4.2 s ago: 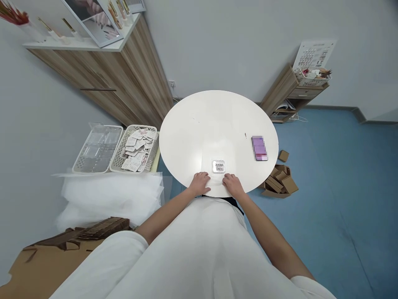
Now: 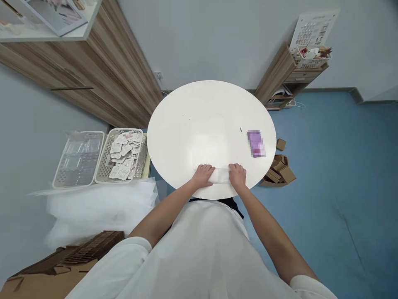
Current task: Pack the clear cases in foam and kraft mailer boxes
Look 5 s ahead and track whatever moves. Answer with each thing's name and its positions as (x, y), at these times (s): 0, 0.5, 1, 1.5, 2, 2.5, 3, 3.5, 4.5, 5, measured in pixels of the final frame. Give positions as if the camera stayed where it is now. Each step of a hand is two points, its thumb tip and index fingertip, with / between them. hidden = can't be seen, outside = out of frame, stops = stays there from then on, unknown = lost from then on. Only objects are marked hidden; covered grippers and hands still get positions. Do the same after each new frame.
white foam sheet: (218, 171) (212, 175) (207, 166) (208, 164) (208, 172) (208, 176) (209, 170) (211, 171) (208, 169) (210, 167)
left hand: (212, 184)/(217, 170) (213, 187)/(213, 178) (200, 171)/(199, 172) (197, 169)/(194, 159) (205, 183)/(208, 171) (204, 182)/(204, 177) (194, 170)/(193, 172) (205, 179)/(207, 166) (197, 171)/(194, 175) (195, 169)/(192, 162)
right hand: (229, 171)/(226, 166) (218, 185)/(214, 177) (213, 167)/(214, 166) (219, 164)/(220, 156) (212, 182)/(213, 174) (214, 183)/(217, 181) (225, 170)/(224, 170) (216, 180)/(216, 167) (218, 170)/(219, 170) (228, 170)/(232, 163)

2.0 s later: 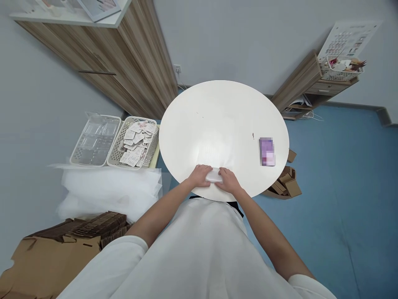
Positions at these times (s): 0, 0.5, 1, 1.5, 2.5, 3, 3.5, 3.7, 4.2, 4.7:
white foam sheet: (214, 173) (214, 177) (216, 171) (217, 172) (215, 170) (217, 168) (217, 165) (219, 164) (222, 160) (218, 156)
left hand: (210, 183)/(214, 171) (209, 182)/(209, 177) (200, 169)/(199, 170) (210, 179)/(214, 166) (204, 170)/(200, 173) (202, 167)/(200, 160) (215, 185)/(219, 171) (215, 186)/(220, 172) (228, 191)/(227, 172) (220, 188)/(224, 171)
right hand: (217, 183)/(218, 176) (219, 185)/(222, 183) (231, 173)/(231, 173) (221, 182)/(223, 169) (225, 172)/(226, 172) (235, 174)/(240, 167) (231, 173)/(233, 169) (230, 172)/(229, 171) (236, 172)/(238, 173) (226, 169)/(222, 166)

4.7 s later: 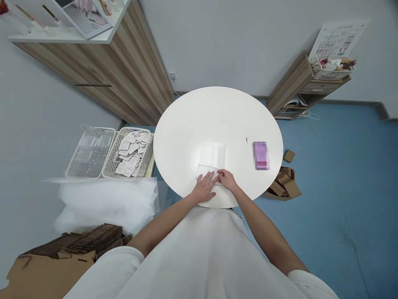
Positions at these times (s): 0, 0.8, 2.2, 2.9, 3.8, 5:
white foam sheet: (211, 163) (207, 168) (215, 163) (214, 175) (213, 170) (178, 157)
left hand: (215, 194)/(218, 177) (203, 176)/(193, 173) (212, 178)/(214, 169) (209, 180)/(212, 179) (210, 176)/(207, 169) (174, 163)/(174, 157)
right hand: (220, 175)/(217, 172) (218, 181)/(216, 171) (218, 178)/(216, 170) (217, 187)/(215, 184) (219, 172)/(221, 172) (184, 160)/(186, 154)

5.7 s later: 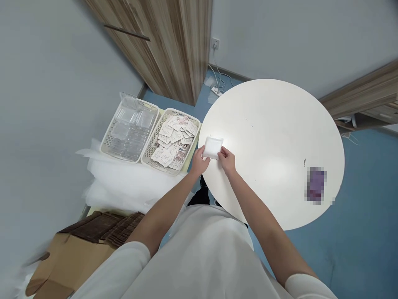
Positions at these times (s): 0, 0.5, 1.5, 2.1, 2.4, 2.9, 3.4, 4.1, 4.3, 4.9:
kraft mailer box: (78, 263) (78, 263) (78, 263) (101, 262) (100, 260) (91, 267) (82, 281) (118, 260) (143, 234) (255, 190)
left hand: (208, 158)/(205, 146) (212, 166)/(199, 154) (182, 244)/(178, 231) (122, 298)/(115, 282) outside/(112, 283) outside/(123, 286) outside outside (152, 282)/(148, 271) (236, 217)/(236, 205)
right hand: (219, 154)/(221, 146) (230, 171)/(236, 158) (208, 221)/(203, 208) (127, 259)/(118, 244) (120, 250)/(122, 243) (112, 267)/(115, 252) outside/(110, 266) (145, 255)/(137, 241) (177, 233)/(171, 221) (290, 205)/(283, 200)

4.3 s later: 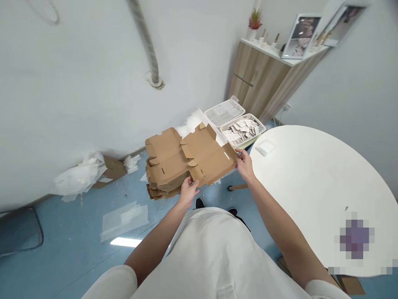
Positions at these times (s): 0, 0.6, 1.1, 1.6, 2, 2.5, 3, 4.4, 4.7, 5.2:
kraft mailer box: (207, 155) (291, 182) (304, 195) (300, 193) (302, 193) (295, 193) (295, 196) (290, 193) stops
left hand: (197, 181)/(195, 177) (270, 185)/(272, 180) (284, 188)/(285, 186) (279, 197)/(283, 187) (277, 201)/(282, 201) (277, 200)/(278, 203) (278, 202)/(291, 191) (268, 192)/(269, 172) (265, 187)/(267, 177) (275, 193)/(276, 184)
right hand: (237, 157)/(235, 151) (322, 205)/(314, 205) (317, 225)/(308, 222) unknown

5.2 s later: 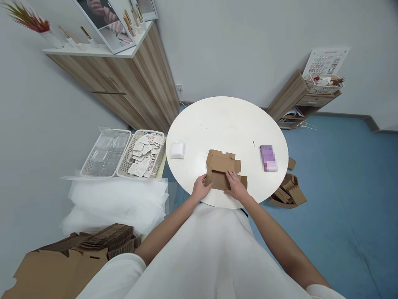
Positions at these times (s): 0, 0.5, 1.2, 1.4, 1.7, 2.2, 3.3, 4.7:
kraft mailer box: (221, 171) (220, 172) (219, 173) (219, 172) (218, 170) (220, 171) (220, 172) (233, 162)
left hand: (210, 184)/(207, 174) (208, 180)/(207, 176) (210, 184)/(205, 175) (213, 196)/(207, 170) (209, 194)/(211, 167) (211, 196)/(211, 168) (218, 198)/(211, 170) (225, 174)/(217, 160)

